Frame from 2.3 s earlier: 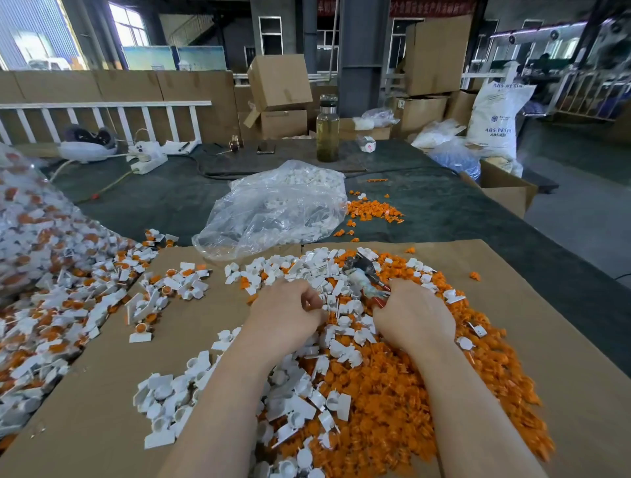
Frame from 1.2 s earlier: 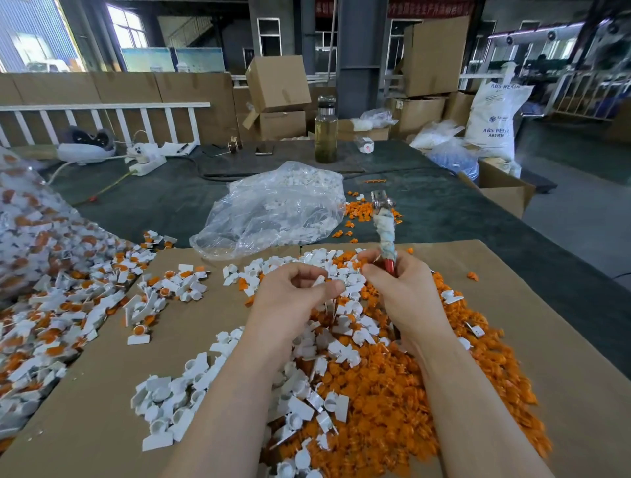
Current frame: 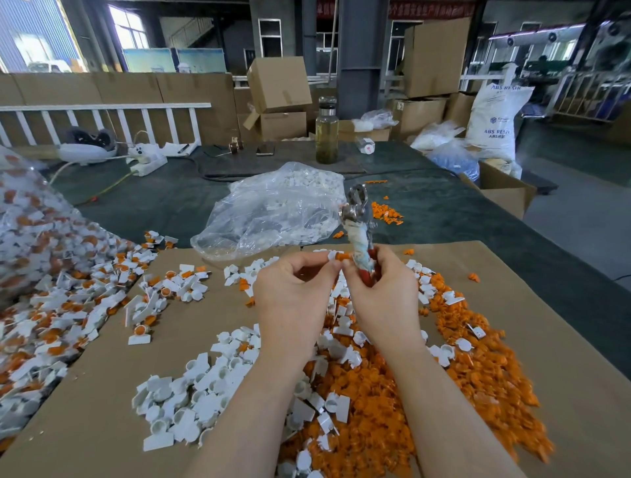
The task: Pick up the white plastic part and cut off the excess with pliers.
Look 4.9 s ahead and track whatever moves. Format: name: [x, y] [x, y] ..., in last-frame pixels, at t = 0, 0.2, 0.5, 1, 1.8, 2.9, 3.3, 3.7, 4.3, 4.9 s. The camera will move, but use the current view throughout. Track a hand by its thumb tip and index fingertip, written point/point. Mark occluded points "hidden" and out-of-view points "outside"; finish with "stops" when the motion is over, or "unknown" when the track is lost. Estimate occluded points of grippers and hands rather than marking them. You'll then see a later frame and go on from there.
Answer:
pliers with taped handle: [362, 251] [361, 251] [355, 252] [351, 266] [346, 267] [337, 283] [336, 287] [333, 288] [377, 270] [375, 286]
white plastic part: [331, 255] [335, 256] [329, 256] [301, 253] [296, 254] [282, 248] [285, 249] [284, 251] [180, 286] hidden
small orange plastic insert: [341, 256] [343, 257] [338, 259] [312, 253] [306, 255] [294, 249] [296, 250] [294, 251] hidden hidden
left hand: [336, 257]/[332, 251] [339, 259]/[338, 252] [332, 260]/[333, 254] [307, 255]/[305, 253] [303, 254]/[299, 254] [288, 249]/[288, 248] [291, 253]/[290, 250] [290, 254]/[290, 253] [174, 293]/[184, 283] [249, 263]/[246, 259]
right hand: [341, 258]/[351, 261] [342, 260]/[351, 264] [337, 263]/[343, 266] [332, 294]/[331, 284] [327, 285]/[335, 292] [322, 307]/[324, 297] [326, 309]/[322, 306] [333, 309]/[321, 309] [374, 284]/[377, 294] [383, 297]/[386, 296]

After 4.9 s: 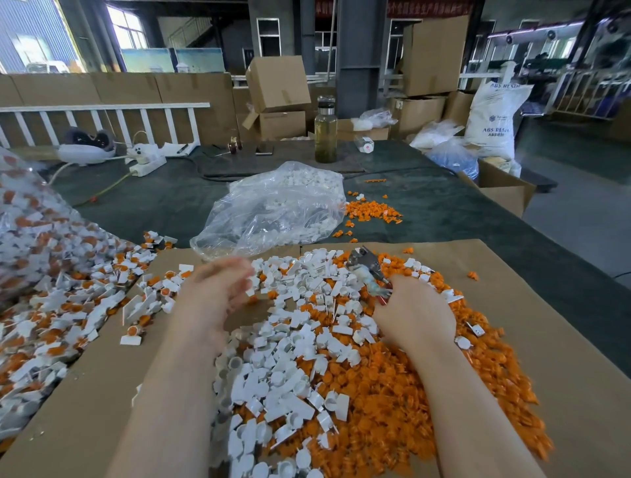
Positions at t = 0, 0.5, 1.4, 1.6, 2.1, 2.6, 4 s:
pliers with taped handle: [375, 285] [360, 293] [376, 246] [374, 245] [369, 247] [367, 248] [353, 276]
white plastic part: hidden hidden [327, 267] [325, 263] [326, 256] [331, 252] [297, 248]
small orange plastic insert: hidden hidden hidden [349, 256] [340, 255] [341, 252] [308, 247]
left hand: [248, 263]/[245, 258] [297, 309]/[297, 305] [325, 266]/[326, 266] [324, 256]/[323, 265] [331, 260]/[327, 259] [336, 255]/[336, 253] [305, 250]/[301, 247]
right hand: [382, 295]/[386, 294] [369, 304]/[377, 303] [356, 258]/[359, 267] [349, 258]/[353, 262] [345, 252]/[350, 253] [342, 253]/[350, 252] [336, 310]/[335, 300]

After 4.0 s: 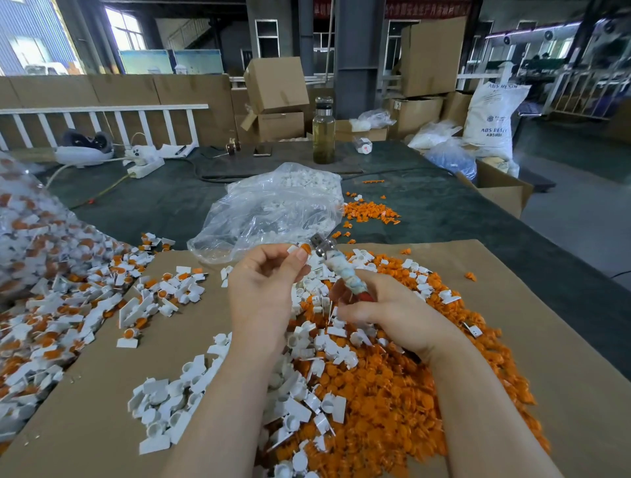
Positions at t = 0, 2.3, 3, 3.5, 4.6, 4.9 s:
pliers with taped handle: [350, 277] [382, 291] [374, 289] [373, 289] [364, 253] [364, 252]
left hand: [302, 251]/[298, 248] [213, 257]/[210, 254] [298, 312]/[298, 292] [306, 305]/[291, 297] [322, 271]/[317, 268] [329, 267]/[324, 267]
right hand: [333, 311]/[332, 301] [389, 306]/[398, 311] [386, 309]/[391, 306] [379, 304]/[392, 301] [343, 269]/[346, 264] [342, 265]/[348, 257]

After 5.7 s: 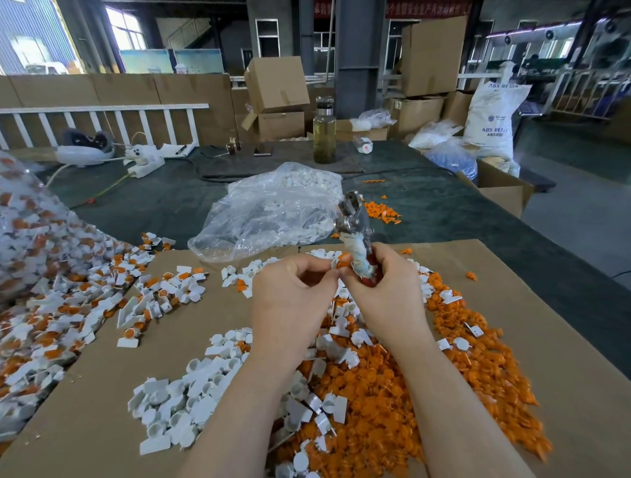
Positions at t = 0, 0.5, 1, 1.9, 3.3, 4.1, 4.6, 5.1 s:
pliers with taped handle: [360, 256] [349, 262] [360, 257] [352, 255] [348, 282] [335, 285] [372, 272] [377, 284]
white plastic part: [334, 262] [329, 265] [307, 253] [316, 255] [300, 251] [292, 253] [189, 287] hidden
small orange plastic insert: [344, 260] [337, 266] [318, 252] [324, 258] [311, 250] [301, 253] hidden hidden
left hand: [341, 266]/[343, 267] [338, 265]/[337, 270] [314, 256]/[311, 253] [317, 256]/[316, 257] [304, 252]/[304, 251] [299, 256]/[299, 256] [187, 288]/[193, 283] [220, 256]/[215, 255]
right hand: [338, 268]/[348, 267] [337, 275]/[338, 264] [340, 281]/[339, 273] [330, 264]/[335, 271] [329, 310]/[332, 303] [323, 303]/[331, 307] [367, 281]/[377, 280] [383, 297]/[392, 301]

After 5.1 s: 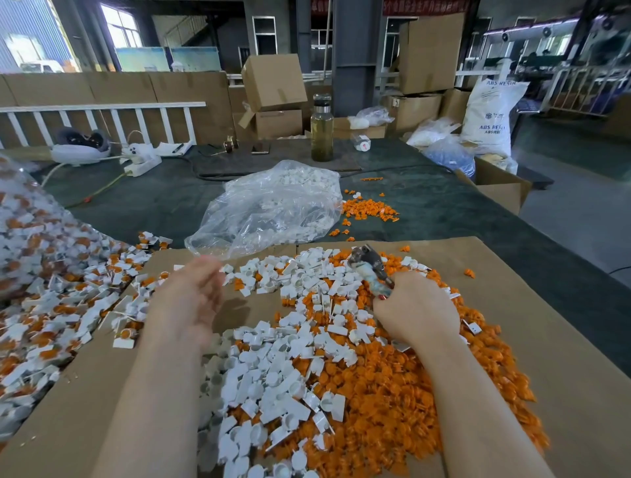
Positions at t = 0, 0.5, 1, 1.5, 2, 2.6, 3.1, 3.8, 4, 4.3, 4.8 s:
pliers with taped handle: [375, 281] [359, 293] [355, 292] [363, 269] [370, 261] [378, 255] [380, 250] [380, 245] [380, 245] [369, 255] [347, 297]
white plastic part: hidden hidden hidden hidden [318, 316] [320, 292] [323, 274] [316, 259] [318, 262] [293, 257] [285, 256]
left hand: [217, 254]/[212, 252] [328, 329]/[311, 307] [315, 310]/[326, 303] [305, 321]/[316, 308] [314, 319]/[319, 311] [306, 284]/[316, 277] [325, 283]/[326, 271] [315, 258]/[313, 256] [317, 264]/[317, 257] [295, 259]/[293, 255] [285, 256]/[283, 255]
right hand: [381, 294]/[390, 298] [366, 309]/[375, 306] [365, 304]/[371, 295] [360, 288]/[365, 290] [355, 282]/[354, 274] [354, 284]/[354, 273] [349, 278]/[352, 267] [347, 259]/[351, 260] [350, 259]/[349, 256] [353, 265]/[355, 270] [355, 308]/[360, 301]

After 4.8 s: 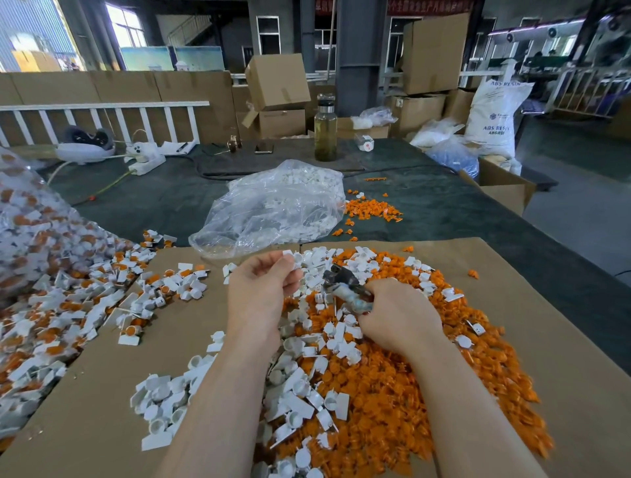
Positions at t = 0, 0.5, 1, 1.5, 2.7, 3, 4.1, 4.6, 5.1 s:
pliers with taped handle: [351, 297] [352, 297] [367, 254] [373, 249] [365, 255] [363, 256] [357, 258] [361, 256] [353, 281]
white plastic part: [290, 255] [300, 258] [312, 260] [329, 258] [331, 256] [330, 256] [328, 255] [318, 258] [306, 251]
small orange plastic insert: hidden hidden [355, 259] [341, 255] [341, 255] [340, 255] [335, 259] [327, 260] [316, 251]
left hand: [289, 256]/[288, 254] [301, 263]/[298, 259] [320, 267]/[314, 266] [337, 262]/[334, 264] [337, 261]/[333, 260] [336, 261]/[334, 260] [326, 259]/[323, 259] [321, 258]/[320, 257] [310, 250]/[312, 251]
right hand: [358, 308]/[363, 301] [360, 307]/[369, 298] [351, 259]/[357, 263] [345, 253]/[347, 254] [339, 256]/[348, 259] [337, 256]/[346, 258] [335, 262]/[338, 255] [337, 268]/[339, 265] [330, 303]/[334, 299]

